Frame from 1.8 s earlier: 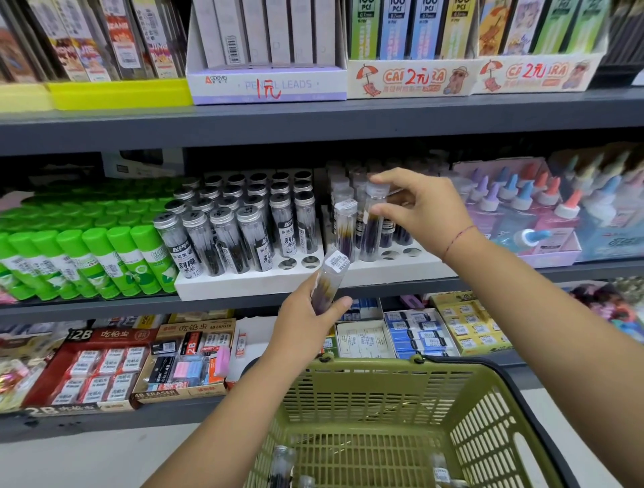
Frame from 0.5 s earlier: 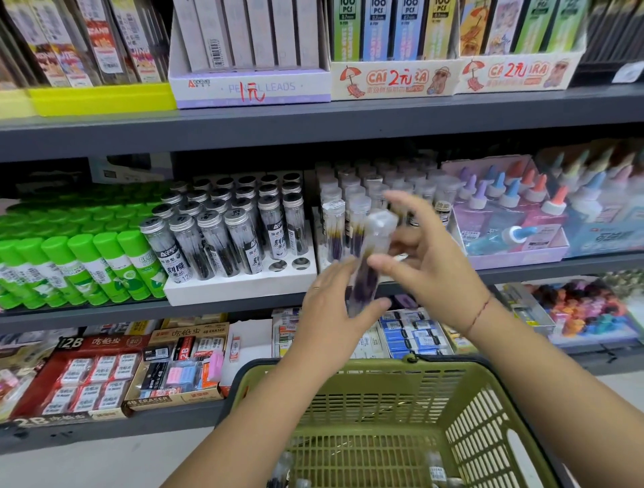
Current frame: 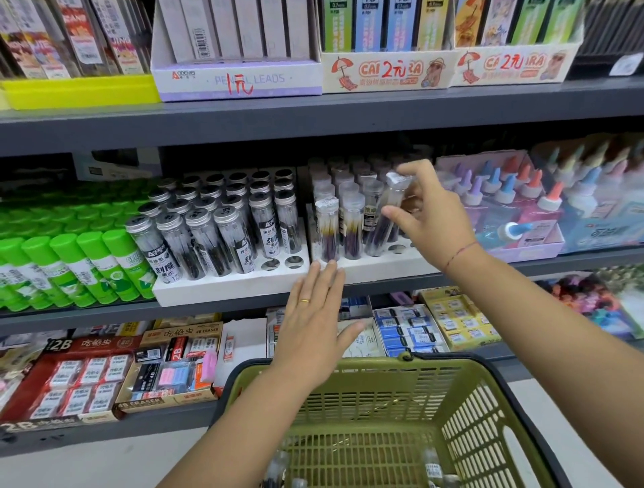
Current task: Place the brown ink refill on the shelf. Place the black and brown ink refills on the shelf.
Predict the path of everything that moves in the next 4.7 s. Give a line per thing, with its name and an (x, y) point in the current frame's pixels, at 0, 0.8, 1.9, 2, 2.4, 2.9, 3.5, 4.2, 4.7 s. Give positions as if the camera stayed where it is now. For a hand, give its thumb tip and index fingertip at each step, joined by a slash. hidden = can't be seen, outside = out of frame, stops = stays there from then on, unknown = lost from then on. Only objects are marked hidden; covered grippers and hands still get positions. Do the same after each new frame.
brown ink refill tube: (386, 214) (377, 227) (379, 222) stops
brown ink refill tube: hidden hidden outside outside outside (298, 418) (400, 268) (406, 212) (402, 219)
refill tube with clear cap and black-and-white label: hidden hidden hidden hidden hidden hidden hidden (322, 284) (335, 293)
black refill tube with silver cap: (276, 470) (276, 470) (276, 470) outside outside (269, 436) (308, 303) (300, 296) (308, 300)
left hand: (372, 319)/(342, 260) (361, 316)/(339, 260) (222, 438)/(208, 422) (222, 438)/(211, 421) (220, 438)/(213, 422) (302, 463)/(265, 381) (340, 337)/(331, 325) (335, 311)/(330, 305) (345, 319)/(335, 312)
right hand: (384, 206)/(396, 172) (376, 220)/(371, 195) outside (257, 480)/outside (246, 476)/(274, 479) (266, 426)/(268, 408) (390, 235)/(405, 256) (404, 194)/(415, 165) (397, 205)/(402, 186)

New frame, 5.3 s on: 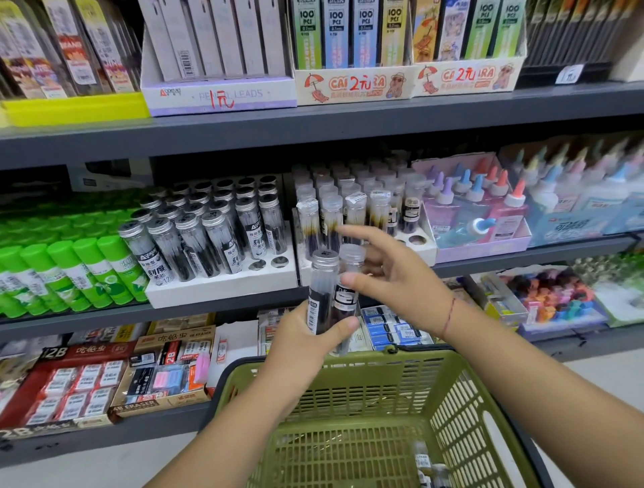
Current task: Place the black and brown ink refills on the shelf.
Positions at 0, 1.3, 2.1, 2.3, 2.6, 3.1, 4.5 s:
refill tube with clear cap and black-and-white label: (347, 285) (400, 221) stops
black refill tube with silver cap: (321, 292) (342, 276) (268, 222) (261, 227) (256, 228) (255, 230) (254, 239)
black refill tube with silver cap: (441, 476) (441, 476) hidden hidden hidden hidden outside
brown ink refill tube: (423, 464) (423, 464) (423, 464) (423, 464) (423, 464) (423, 464) outside
left hand: (358, 318)/(350, 308) (352, 292)/(332, 253) (239, 301)/(220, 271) (240, 306)/(217, 283) (240, 307)/(218, 284) (241, 306)/(219, 282) (230, 419)/(203, 399)
right hand: (339, 280)/(332, 234) (394, 209)/(401, 191) (261, 209)/(268, 177) (250, 214)/(252, 179) (241, 213)/(239, 183) (240, 218)/(237, 191) outside/(420, 484)

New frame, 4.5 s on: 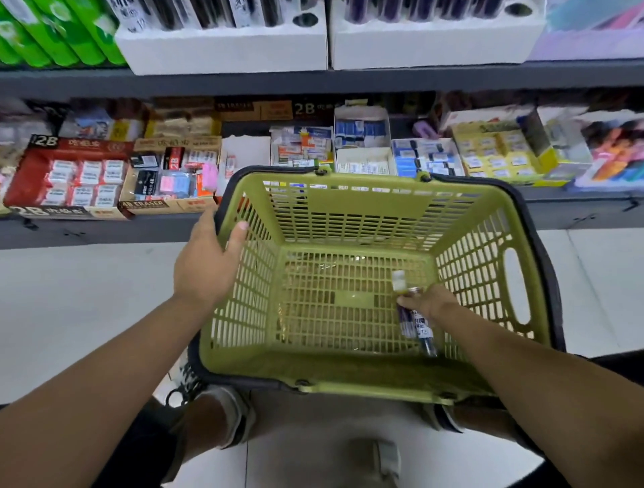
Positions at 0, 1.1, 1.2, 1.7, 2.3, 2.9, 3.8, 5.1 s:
black refill tube with silver cap: (423, 324) (341, 206) (339, 177) outside outside outside outside outside
brown ink refill tube: (404, 305) (297, 175) (280, 138) (236, 39) (240, 46) (236, 30) outside outside
left hand: (241, 219)/(212, 199) (306, 161)/(314, 162) (289, 122)/(295, 126) (250, 57)/(233, 35) (253, 59)/(225, 14) (252, 41)/outside (449, 78)/(436, 13) (450, 79)/(430, 25)
right hand: (394, 302)/(414, 302) (287, 188)/(287, 188) (285, 150)/(283, 137) outside outside outside outside outside

